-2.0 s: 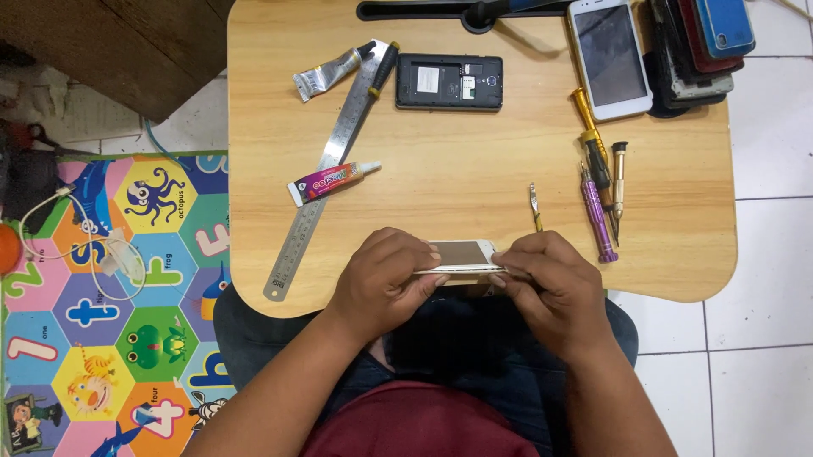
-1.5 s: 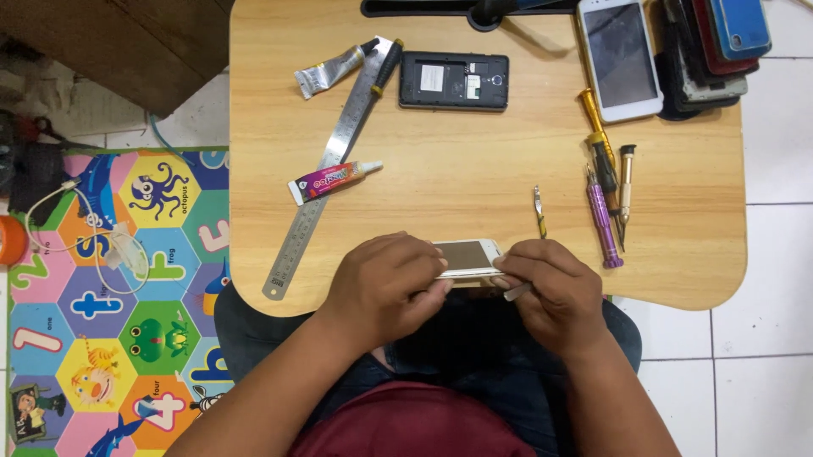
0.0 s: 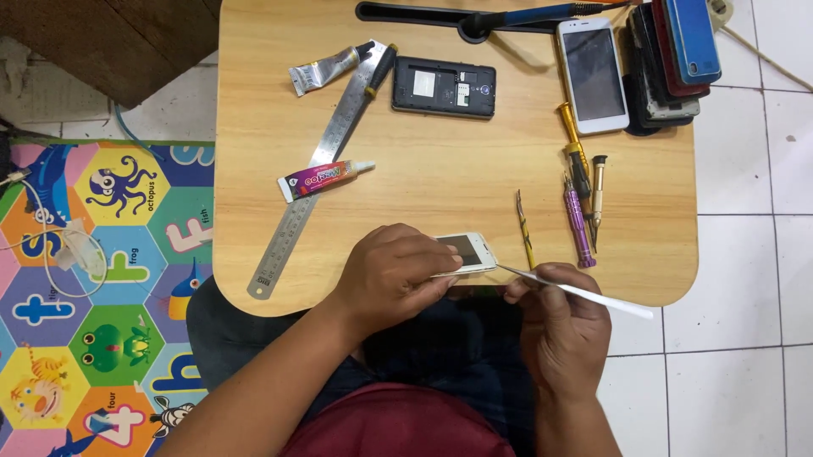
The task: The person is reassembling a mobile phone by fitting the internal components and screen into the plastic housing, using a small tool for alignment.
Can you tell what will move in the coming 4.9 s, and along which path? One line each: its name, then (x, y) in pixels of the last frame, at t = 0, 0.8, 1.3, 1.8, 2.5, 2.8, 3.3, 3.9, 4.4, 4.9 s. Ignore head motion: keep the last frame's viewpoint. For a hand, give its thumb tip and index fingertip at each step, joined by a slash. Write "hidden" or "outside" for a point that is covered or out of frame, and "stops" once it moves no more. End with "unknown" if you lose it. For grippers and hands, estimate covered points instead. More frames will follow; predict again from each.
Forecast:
silver metal tweezers: (575, 291) (608, 284) (600, 313) (538, 337) (533, 328) (527, 328) (513, 340) (540, 301) (512, 266) (505, 236)
right hand: (548, 284)/(545, 270) (579, 277)/(590, 267) (560, 313)/(569, 296) (495, 310)/(504, 300) (488, 303)/(496, 290) (483, 305)/(488, 288) (478, 303)/(479, 290) (491, 291)/(490, 277) (478, 278)/(486, 281) (476, 260)/(472, 263)

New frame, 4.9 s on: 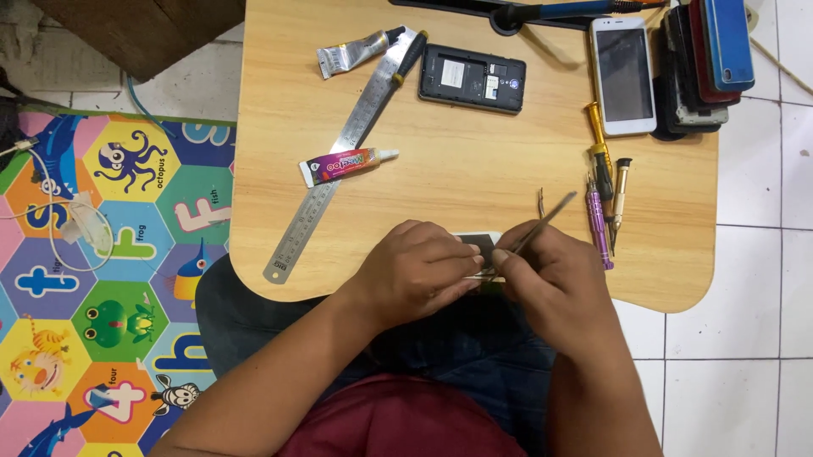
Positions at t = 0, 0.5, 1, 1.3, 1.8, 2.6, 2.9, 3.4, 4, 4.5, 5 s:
white smartphone body with screen: (470, 248) (470, 249) (471, 252) (471, 254) (471, 254) (469, 254) (467, 252) (466, 256) (467, 259) (467, 263) (462, 264)
silver metal tweezers: (531, 235) (557, 285) (548, 301) (538, 315) (532, 332) (521, 279) (530, 240) (615, 260) (499, 274) (490, 278) (486, 290)
left hand: (479, 278)/(478, 266) (473, 278)/(477, 265) (471, 284)/(478, 267) (471, 281)/(479, 266) (471, 282)/(482, 268) (470, 281)/(479, 268) (467, 283)/(472, 274) (466, 282)/(474, 271) (461, 290)/(472, 275) (453, 289)/(451, 281) (454, 290)/(453, 280)
right hand: (499, 258)/(494, 261) (514, 288)/(512, 280) (499, 295)/(500, 283) (491, 306)/(495, 290) (491, 305)/(500, 292) (492, 286)/(498, 289) (490, 269)/(494, 274) (560, 283)/(549, 276) (483, 292)/(489, 267) (479, 289)/(489, 264) (464, 288)/(465, 272)

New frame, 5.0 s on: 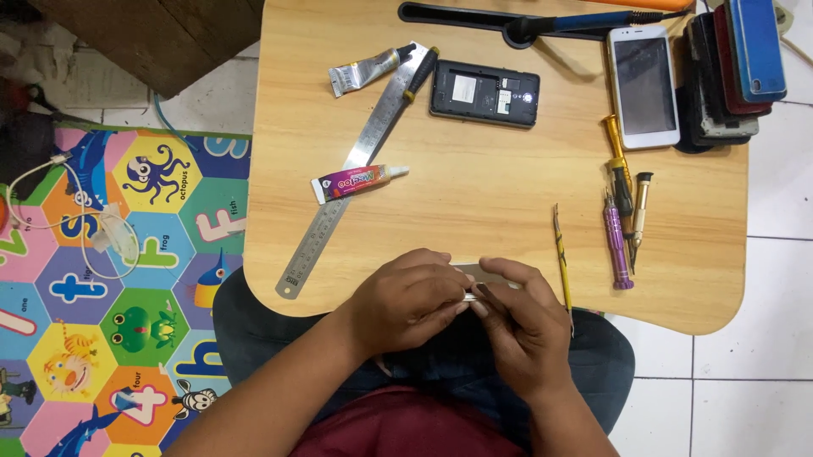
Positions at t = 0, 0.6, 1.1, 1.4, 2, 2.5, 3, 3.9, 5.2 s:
white smartphone body with screen: (471, 279) (467, 280) (468, 292) (468, 292) (462, 287) (457, 284) (447, 272) (444, 247) (467, 312)
silver metal tweezers: (497, 306) (521, 308) (543, 311) (541, 332) (544, 353) (567, 344) (555, 332) (568, 288) (544, 341)
left hand: (463, 306)/(461, 296) (455, 302)/(458, 292) (453, 311)/(449, 306) (452, 316)/(453, 308) (476, 319)/(473, 316) (458, 311)/(458, 306) (451, 300)/(456, 289) (440, 269)/(447, 252) (454, 324)/(451, 312)
right hand: (474, 303)/(475, 287) (474, 302)/(474, 285) (497, 316)/(494, 299) (491, 320)/(492, 307) (483, 322)/(490, 313) (504, 323)/(503, 303) (493, 307)/(500, 288) (548, 292)/(529, 268) (495, 323)/(503, 304)

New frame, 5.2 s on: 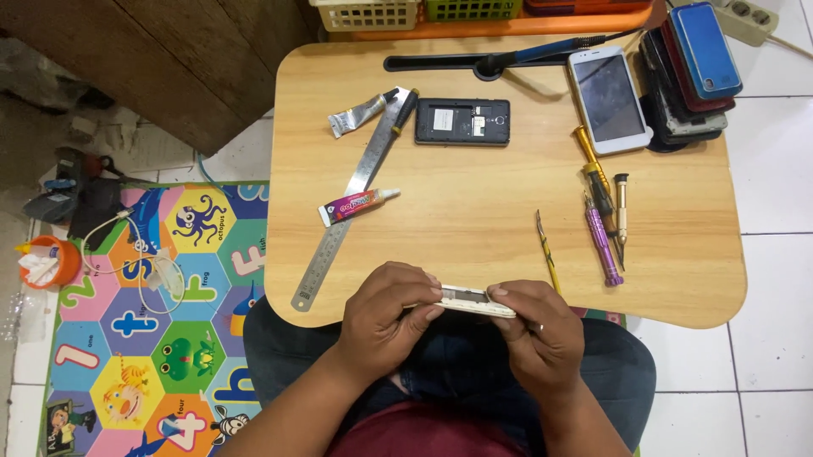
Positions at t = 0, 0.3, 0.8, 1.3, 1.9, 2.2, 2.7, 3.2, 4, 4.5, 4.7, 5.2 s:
white smartphone body with screen: (459, 301) (458, 308) (467, 314) (470, 313) (463, 320) (462, 319) (469, 319) (463, 315) (457, 317) (460, 322) (457, 330) (452, 324)
white plastic phone housing frame: (461, 296) (461, 302) (474, 309) (475, 306) (463, 314) (462, 312) (469, 311) (463, 305) (457, 312) (460, 318) (458, 326) (452, 322)
silver metal tweezers: (535, 326) (536, 338) (535, 348) (524, 334) (558, 346) (562, 345) (566, 344) (556, 323) (544, 328) (532, 344) (525, 348) (486, 363)
left hand: (445, 309)/(439, 296) (446, 315)/(435, 305) (466, 322)/(467, 306) (468, 318)/(465, 310) (427, 332)/(426, 309) (419, 328)/(422, 300) (422, 327)/(420, 311) (423, 316)/(414, 295) (416, 325)/(407, 308) (441, 328)/(445, 313) (443, 335)/(445, 322) (441, 328)/(441, 318)
right hand: (490, 314)/(493, 294) (488, 317)/(493, 301) (485, 323)/(492, 309) (481, 321)/(485, 303) (507, 325)/(507, 313) (511, 325)/(511, 311) (513, 324)/(517, 312) (510, 309)/(508, 299) (487, 327)/(492, 305) (476, 327)/(482, 311) (477, 341)/(475, 318) (459, 332)/(457, 316)

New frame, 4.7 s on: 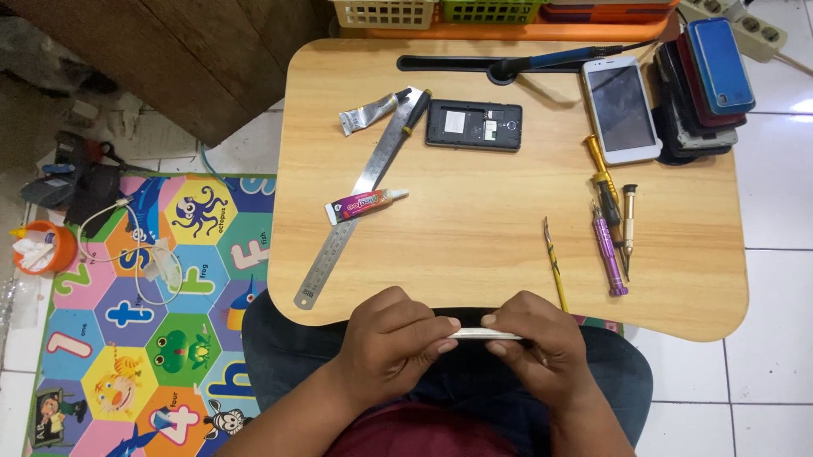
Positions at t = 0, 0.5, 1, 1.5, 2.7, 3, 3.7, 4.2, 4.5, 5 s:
white smartphone body with screen: (467, 334) (464, 328) (458, 276) (458, 275) (460, 293) (447, 279) (428, 297) (454, 328) (467, 321) (470, 340)
white plastic phone housing frame: (469, 330) (464, 326) (458, 273) hidden (460, 289) (451, 275) (451, 284) (461, 323) (472, 310) (473, 335)
silver metal tweezers: (539, 355) (499, 369) (480, 311) (471, 318) (585, 299) (594, 319) (492, 229) (507, 234) stops
left hand: (454, 339)/(458, 326) (452, 332)/(453, 322) (448, 276)/(451, 268) (449, 281)/(460, 272) (441, 294)/(445, 285) (439, 284)/(443, 275) (407, 277)/(415, 268) (422, 303)/(428, 294) (452, 314)/(455, 284) (460, 344)/(468, 323)
right hand: (487, 346)/(485, 323) (469, 337)/(468, 320) (474, 282)/(470, 269) (470, 281)/(460, 277) (548, 301)/(525, 278) (583, 304)/(544, 289) (499, 240)/(503, 221) (458, 346)/(469, 319) (471, 343)/(477, 320) (478, 355)/(473, 327)

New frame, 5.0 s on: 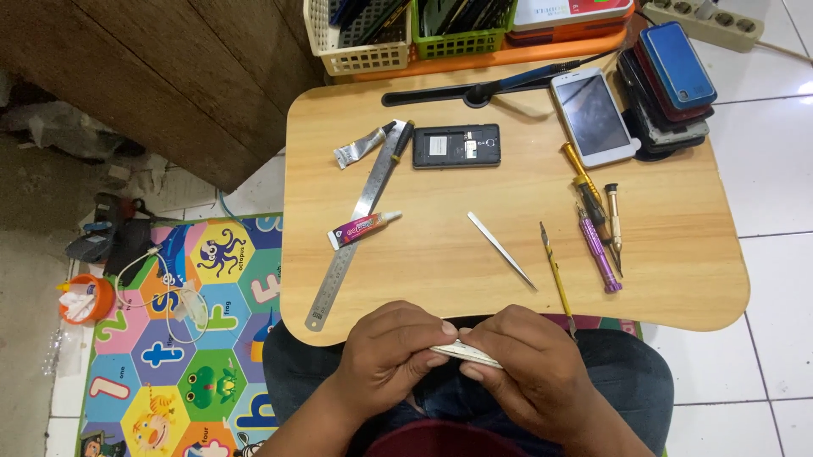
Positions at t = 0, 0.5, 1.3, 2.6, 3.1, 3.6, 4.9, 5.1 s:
white smartphone body with screen: (455, 352) (456, 350) (438, 310) (426, 315) (435, 318) (442, 330) (453, 310) (454, 317)
white plastic phone housing frame: (457, 347) (456, 343) (438, 307) (533, 267) (561, 285) (583, 288) (457, 305) (457, 312)
left hand: (446, 356)/(452, 336) (451, 355)/(453, 343) (394, 279)/(445, 263) (388, 289)/(432, 264) (408, 316)/(436, 255) (411, 305)/(449, 266) (417, 279)/(451, 245) (420, 288)/(451, 249)
right hand: (463, 366)/(456, 339) (462, 366)/(457, 340) (449, 369)/(448, 345) (589, 311)/(568, 276) (596, 310)/(592, 274) (616, 319)/(630, 284) (475, 343)/(473, 338) (474, 355)/(471, 349)

